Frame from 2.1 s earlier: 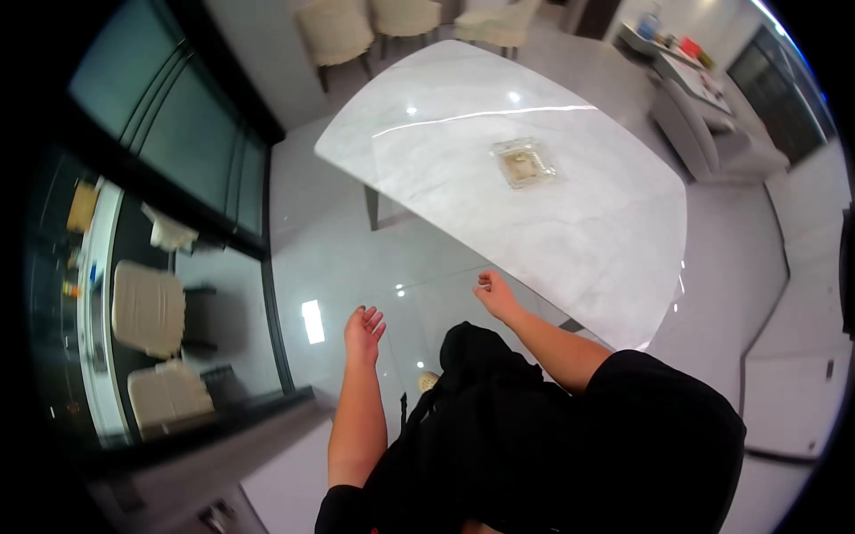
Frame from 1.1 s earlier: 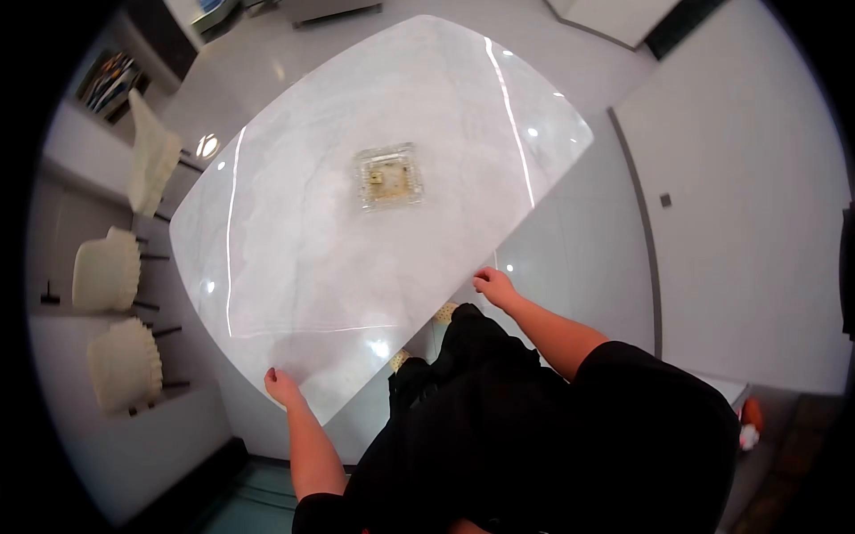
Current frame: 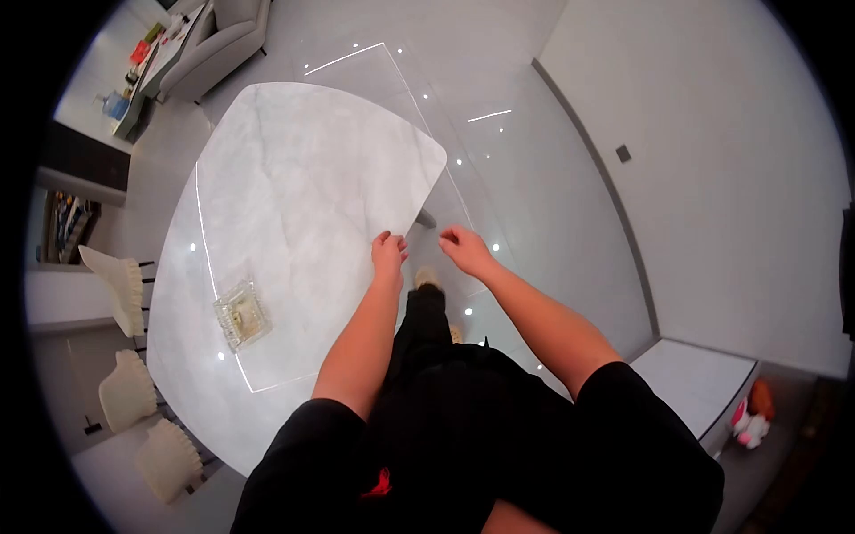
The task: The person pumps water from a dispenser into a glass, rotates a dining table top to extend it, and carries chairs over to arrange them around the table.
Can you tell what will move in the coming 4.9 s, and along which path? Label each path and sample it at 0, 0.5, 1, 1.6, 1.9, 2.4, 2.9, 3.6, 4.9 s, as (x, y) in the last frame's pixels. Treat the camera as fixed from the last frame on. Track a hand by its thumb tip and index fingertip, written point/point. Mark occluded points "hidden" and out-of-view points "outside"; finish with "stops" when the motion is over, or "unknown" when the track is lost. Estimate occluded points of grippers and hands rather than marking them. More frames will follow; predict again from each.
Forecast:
white marble dining table: (274, 260) (274, 260) (274, 260) (274, 260) (290, 278) (277, 286) (318, 276) (391, 236) (437, 215)
left hand: (394, 237)/(392, 231) (394, 139)/(397, 139) (402, 99)/(403, 104) (385, 114)/(386, 115) (365, 124)/(363, 123) (392, 131)/(382, 135) (471, 143)/(461, 144) (566, 165)/(553, 162) (611, 182)/(594, 181)
right hand: (441, 240)/(442, 234) (401, 114)/(406, 111) (342, 103)/(346, 111) (314, 97)/(319, 105) (276, 91)/(280, 103) (293, 91)/(298, 102) (367, 73)/(370, 87) (484, 68)/(482, 81) (487, 69)/(485, 78)

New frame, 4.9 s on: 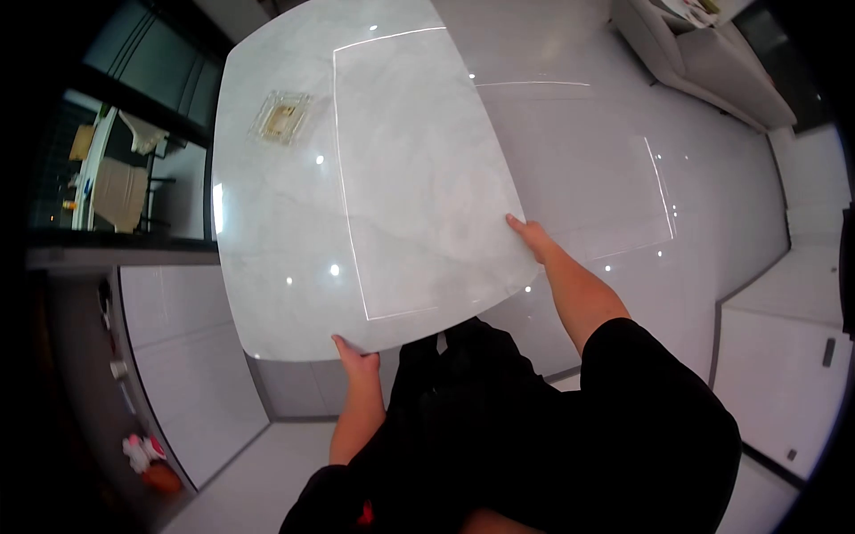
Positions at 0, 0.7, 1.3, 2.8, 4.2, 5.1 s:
white marble dining table: (354, 154) (360, 184) (388, 197) (398, 128) (366, 23) outside
left hand: (334, 335)/(349, 322) (351, 379)/(367, 366) (361, 399)/(374, 385) (531, 126)/(526, 128) (473, 90)/(467, 93) (475, 86)/(467, 92)
right hand: (508, 217)/(512, 228) (527, 279)/(528, 286) (536, 306)/(537, 312) (545, 81)/(545, 87) (436, 4)/(436, 15) outside/(435, 8)

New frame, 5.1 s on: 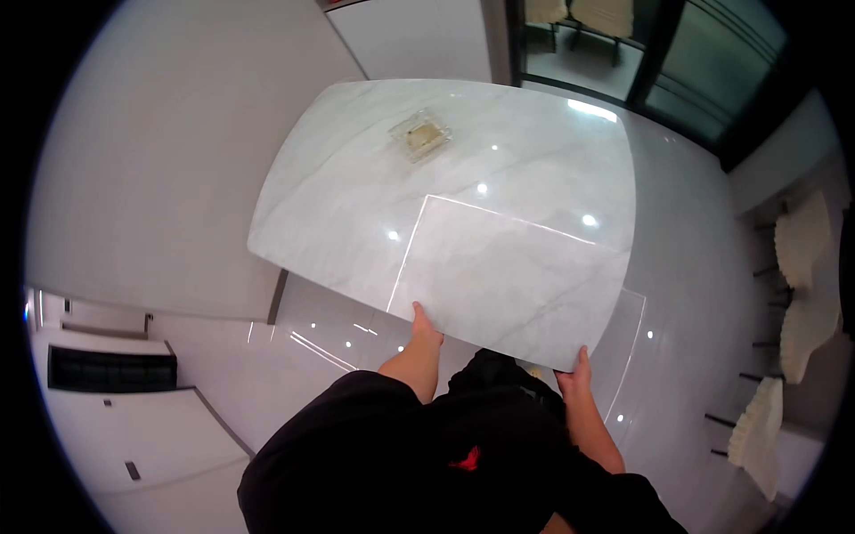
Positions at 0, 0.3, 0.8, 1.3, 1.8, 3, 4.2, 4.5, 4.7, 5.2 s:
white marble dining table: (461, 194) (484, 210) (468, 188) (436, 190) stops
cream covered chair: (759, 434) (759, 434) (759, 434) (759, 434) (759, 434) (779, 429) outside outside (391, 532) (258, 400)
left hand: (417, 302)/(431, 303) (426, 304)/(446, 304) (547, 345)/(545, 342) (721, 391)/(711, 391) (772, 435)/(765, 432) (792, 450)/(792, 452) outside outside outside (202, 450)/(208, 451)
right hand: (584, 347)/(572, 342) (581, 353)/(571, 346) (677, 429)/(671, 426) (706, 481)/(706, 476) (744, 506)/(741, 504) unknown

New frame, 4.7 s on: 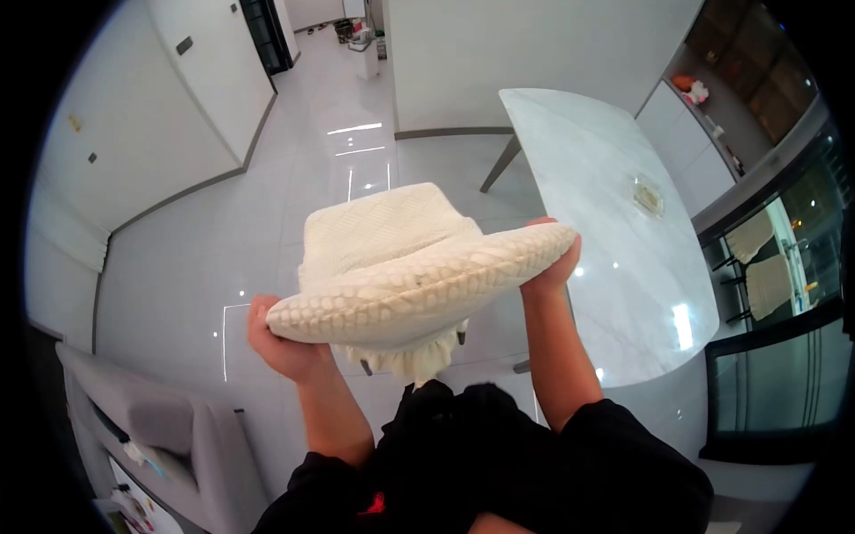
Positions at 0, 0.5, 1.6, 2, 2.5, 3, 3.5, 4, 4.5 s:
cream covered chair: (401, 274) (432, 126) (486, 66) (502, 72) (524, 72) (533, 82) (545, 84) (535, 81) (535, 81)
left hand: (264, 307)/(283, 320) (366, 61)/(370, 66) (481, 17)/(479, 18) (513, 33)/(511, 35) (527, 35)/(529, 40) (542, 50)/(543, 56) (571, 65)/(578, 68) (568, 68)/(575, 69) (489, 152)/(498, 161)
right hand: (568, 234)/(541, 232) (524, 102)/(515, 98) (506, 61)/(501, 58) (493, 46)/(497, 52) (518, 53)/(525, 55) (501, 59)/(503, 61) (517, 52)/(521, 56) (518, 62)/(523, 70) (455, 144)/(456, 158)

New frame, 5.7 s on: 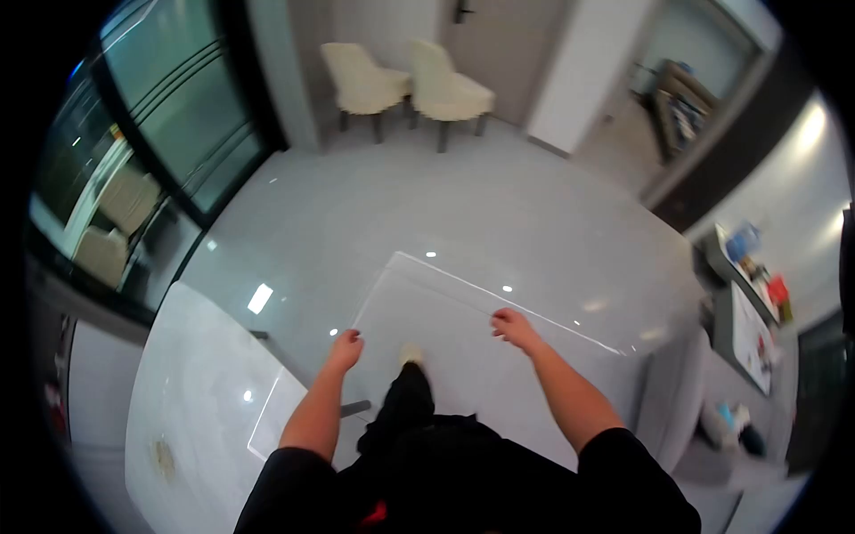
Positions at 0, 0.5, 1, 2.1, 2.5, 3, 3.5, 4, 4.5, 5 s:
cream covered chair: (448, 87) (448, 87) (448, 87) (438, 85) (451, 97) (445, 137) (487, 269) (459, 414) (371, 517) outside
left hand: (360, 340)/(358, 333) (389, 171)/(387, 171) (407, 103)/(403, 103) (405, 51)/(408, 54) (426, 68)/(423, 68) (457, 118)/(452, 120) (567, 264)/(571, 269) (558, 441)/(559, 451) outside outside
right hand: (494, 321)/(495, 320) (487, 170)/(487, 176) (466, 91)/(464, 97) (453, 75)/(447, 80) (480, 90)/(475, 94) (483, 111)/(480, 118) (502, 202)/(500, 213) (470, 360)/(469, 368) (382, 494)/(384, 495) outside

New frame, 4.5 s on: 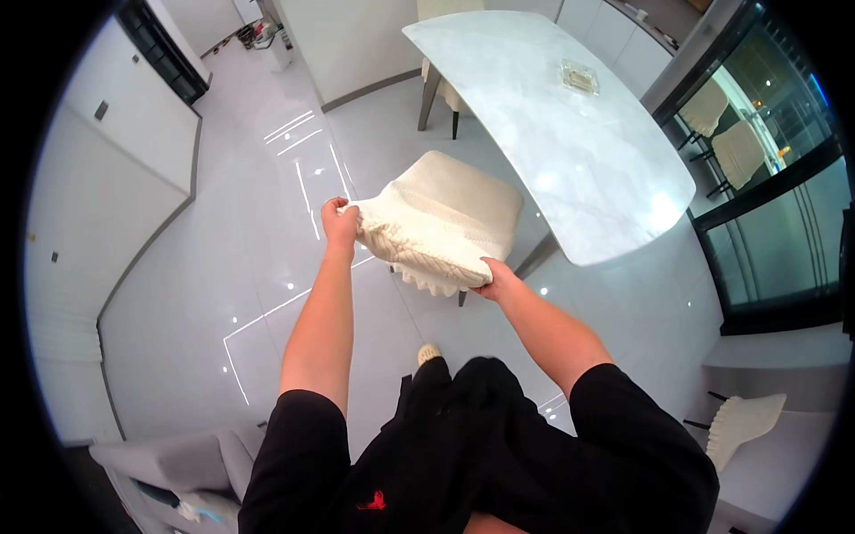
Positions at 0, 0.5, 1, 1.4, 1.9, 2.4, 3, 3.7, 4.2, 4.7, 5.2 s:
cream covered chair: (438, 224) (408, 134) (389, 113) (409, 107) stops
cream covered chair: (741, 425) (741, 425) (741, 425) (741, 425) (741, 425) (741, 425) (741, 425) (748, 421) (733, 431) stops
left hand: (352, 210)/(343, 201) (347, 97)/(346, 93) (336, 67)/(338, 63) (419, 72)/(427, 65) (560, 280)/(571, 279) (664, 399)/(667, 397) (735, 429)/(736, 425) (780, 399)/(781, 397) (770, 404)/(766, 406) (762, 421)/(760, 424) (757, 443)/(756, 447)
right hand: (475, 260)/(468, 259) (424, 154)/(423, 159) (379, 122)/(378, 130) (431, 133)/(433, 142) (560, 331)/(555, 331) (653, 442)/(645, 438) (737, 464)/(731, 461) (771, 416)/(774, 419) (753, 451)/(756, 447) (741, 482)/(740, 480) (766, 453)/(760, 457)

